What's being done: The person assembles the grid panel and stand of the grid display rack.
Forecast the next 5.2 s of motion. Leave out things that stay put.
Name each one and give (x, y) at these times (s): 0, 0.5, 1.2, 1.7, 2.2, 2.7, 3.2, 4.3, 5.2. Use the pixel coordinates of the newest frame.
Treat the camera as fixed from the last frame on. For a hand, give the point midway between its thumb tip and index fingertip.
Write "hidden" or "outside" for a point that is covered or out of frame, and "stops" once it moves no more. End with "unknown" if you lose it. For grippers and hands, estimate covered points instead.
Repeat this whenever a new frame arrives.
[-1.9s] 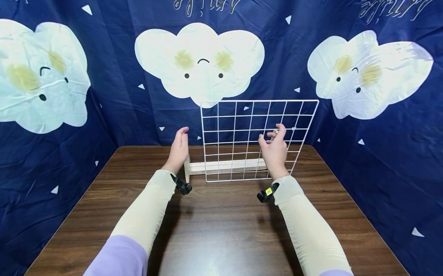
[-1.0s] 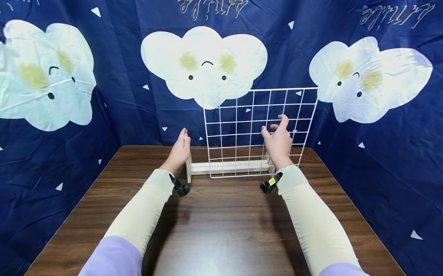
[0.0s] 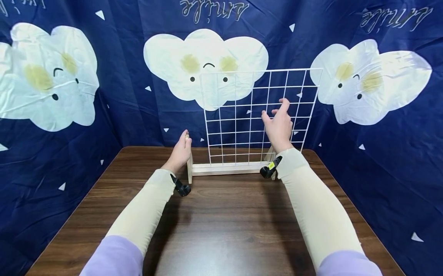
white wire grid panel: (256, 120) (255, 111) (250, 99) (247, 94) (245, 89) (239, 85) (236, 84) (232, 85) (232, 83)
wooden rack stand: (233, 169) (232, 168) (232, 168) (232, 168) (232, 167) (228, 163) stops
right hand: (267, 104) (266, 95) (263, 82) (260, 77) (259, 73) (252, 70) (249, 69) (244, 70) (245, 67)

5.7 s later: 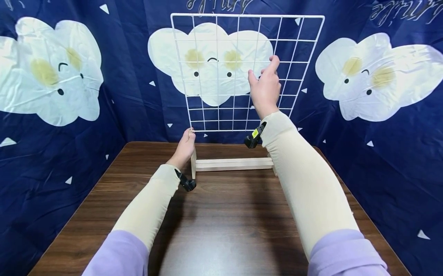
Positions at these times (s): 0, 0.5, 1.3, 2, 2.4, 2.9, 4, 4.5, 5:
white wire grid panel: (242, 77) (241, 79) (239, 83) (239, 86) (239, 87) (238, 88) (239, 93) (239, 96) (238, 99)
right hand: (256, 62) (255, 63) (253, 66) (255, 66) (256, 66) (255, 67) (251, 73) (251, 76) (250, 81)

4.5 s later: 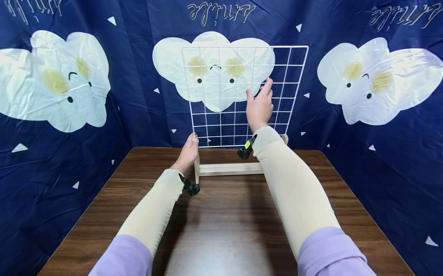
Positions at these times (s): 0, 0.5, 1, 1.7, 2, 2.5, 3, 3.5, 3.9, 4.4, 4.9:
white wire grid panel: (242, 100) (241, 104) (242, 108) (242, 110) (241, 111) (241, 112) (240, 113) (241, 114) (241, 116) (241, 118) (240, 121)
right hand: (253, 82) (252, 86) (252, 89) (251, 92) (251, 94) (251, 95) (250, 97) (250, 98) (250, 99) (249, 102) (249, 105)

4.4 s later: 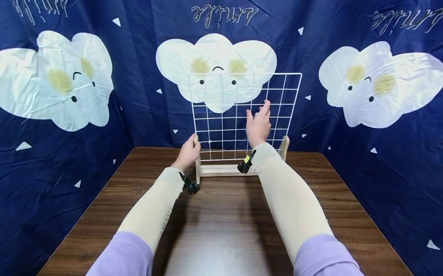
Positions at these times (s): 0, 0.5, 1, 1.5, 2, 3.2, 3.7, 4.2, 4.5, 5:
white wire grid panel: (242, 120) (242, 123) (242, 126) (242, 129) stops
right hand: (251, 103) (251, 107) (251, 111) (250, 114) (250, 116) (251, 119) (257, 120) (283, 119) (288, 125) (279, 135)

